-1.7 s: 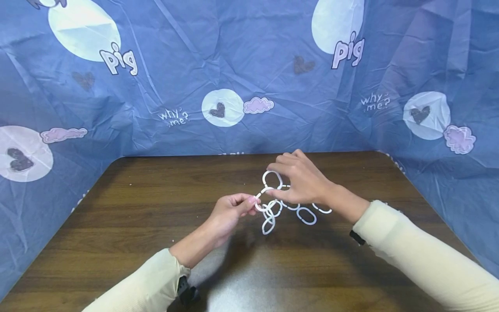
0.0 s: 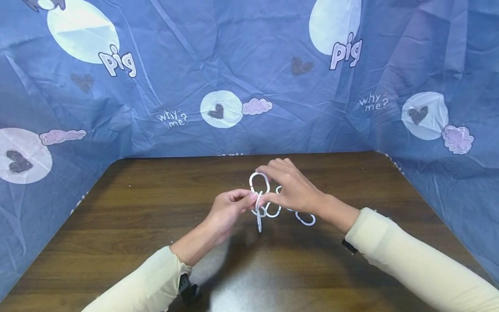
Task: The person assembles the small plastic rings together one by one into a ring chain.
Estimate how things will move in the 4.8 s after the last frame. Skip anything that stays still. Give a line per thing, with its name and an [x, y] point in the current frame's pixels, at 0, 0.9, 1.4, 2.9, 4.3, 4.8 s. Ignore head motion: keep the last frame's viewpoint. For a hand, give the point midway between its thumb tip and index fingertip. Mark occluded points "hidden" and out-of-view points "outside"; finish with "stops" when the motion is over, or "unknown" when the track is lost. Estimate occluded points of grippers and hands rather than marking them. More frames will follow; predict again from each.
white plastic ring chain: [259, 212] [248, 211] [251, 212] [249, 212] [250, 212] [253, 214]
white plastic ring: [321, 208] [321, 208] [321, 208] [323, 206] [320, 191] [313, 181]
left hand: [255, 194] [241, 185] [242, 186] [241, 186] [242, 188] [244, 189]
right hand: [254, 187] [281, 186] [306, 195] [313, 204] [310, 189] [303, 181]

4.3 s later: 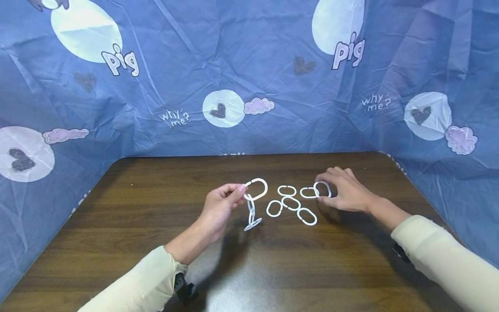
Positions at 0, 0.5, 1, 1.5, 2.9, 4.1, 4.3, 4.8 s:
white plastic ring chain: [252, 211] [254, 214] [256, 214] [256, 215] [255, 216] [262, 214] [259, 213] [256, 214]
white plastic ring: [256, 189] [258, 191] [259, 192] [259, 192] [258, 197] [263, 196] [261, 197] [255, 201]
white plastic ring: [322, 191] [315, 181] [308, 179] [294, 175] [263, 186] [266, 180] [264, 180] [259, 184]
right hand: [312, 189] [305, 180] [298, 178] [283, 174] [256, 186] [258, 179] [257, 179] [252, 184]

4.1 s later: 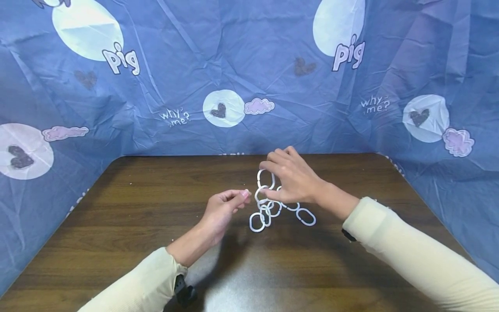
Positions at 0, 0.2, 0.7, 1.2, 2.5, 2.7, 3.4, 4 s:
white plastic ring: [263, 196] [261, 197] [255, 201] stops
white plastic ring: [266, 179] [264, 179] [259, 183] [254, 182] [253, 186] stops
right hand: [258, 178] [257, 179] [252, 184] [251, 183] [293, 204] [296, 207] [298, 215] [298, 216]

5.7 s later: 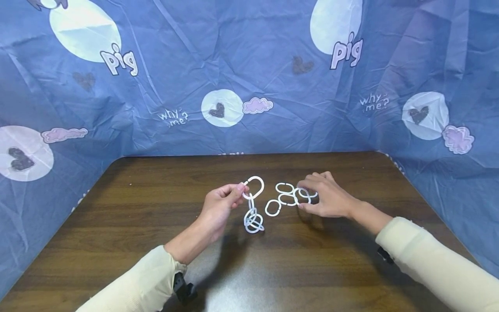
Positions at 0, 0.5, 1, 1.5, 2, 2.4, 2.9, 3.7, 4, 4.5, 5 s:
white plastic ring: [253, 187] [253, 187] [254, 189] [256, 190] [258, 192] [257, 193] [259, 197] [260, 200] [259, 199] [259, 195] [261, 195]
white plastic ring: [302, 197] [296, 189] [294, 184] [288, 176] [275, 177] [267, 180] [263, 186] [262, 192] [266, 184] [267, 178] [265, 178]
left hand: [244, 186] [244, 186] [246, 187] [247, 189] [249, 190] [250, 191] [251, 193] [253, 195] [252, 195] [250, 196] [247, 190]
right hand: [294, 196] [289, 189] [286, 184] [280, 177] [268, 177] [260, 180] [258, 185] [256, 192] [261, 183] [260, 176] [259, 177]

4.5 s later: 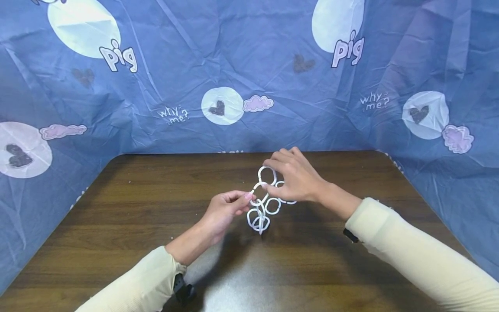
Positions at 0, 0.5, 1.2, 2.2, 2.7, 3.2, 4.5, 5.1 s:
white plastic ring: [260, 193] [261, 193] [254, 198] [250, 201] stops
white plastic ring: [267, 176] [265, 177] [257, 181] [253, 184] [253, 185] [254, 186] stops
left hand: [251, 194] [247, 189] [250, 190] [244, 185] stops
right hand: [261, 175] [260, 176] [251, 183] [276, 174] [294, 176] [299, 189] stops

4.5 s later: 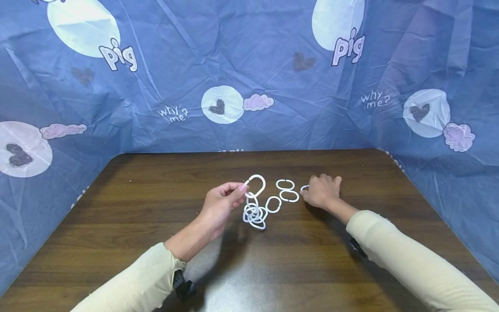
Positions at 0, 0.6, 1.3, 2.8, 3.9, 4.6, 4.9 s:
white plastic ring: [254, 186] [256, 187] [256, 186] [260, 189] [262, 190] [263, 195] [262, 195]
white plastic ring: [308, 191] [307, 190] [307, 181] [300, 179] [279, 183] [269, 193] [268, 192]
right hand: [302, 189] [303, 186] [301, 178] [293, 176] [271, 182] [263, 190] [263, 189]

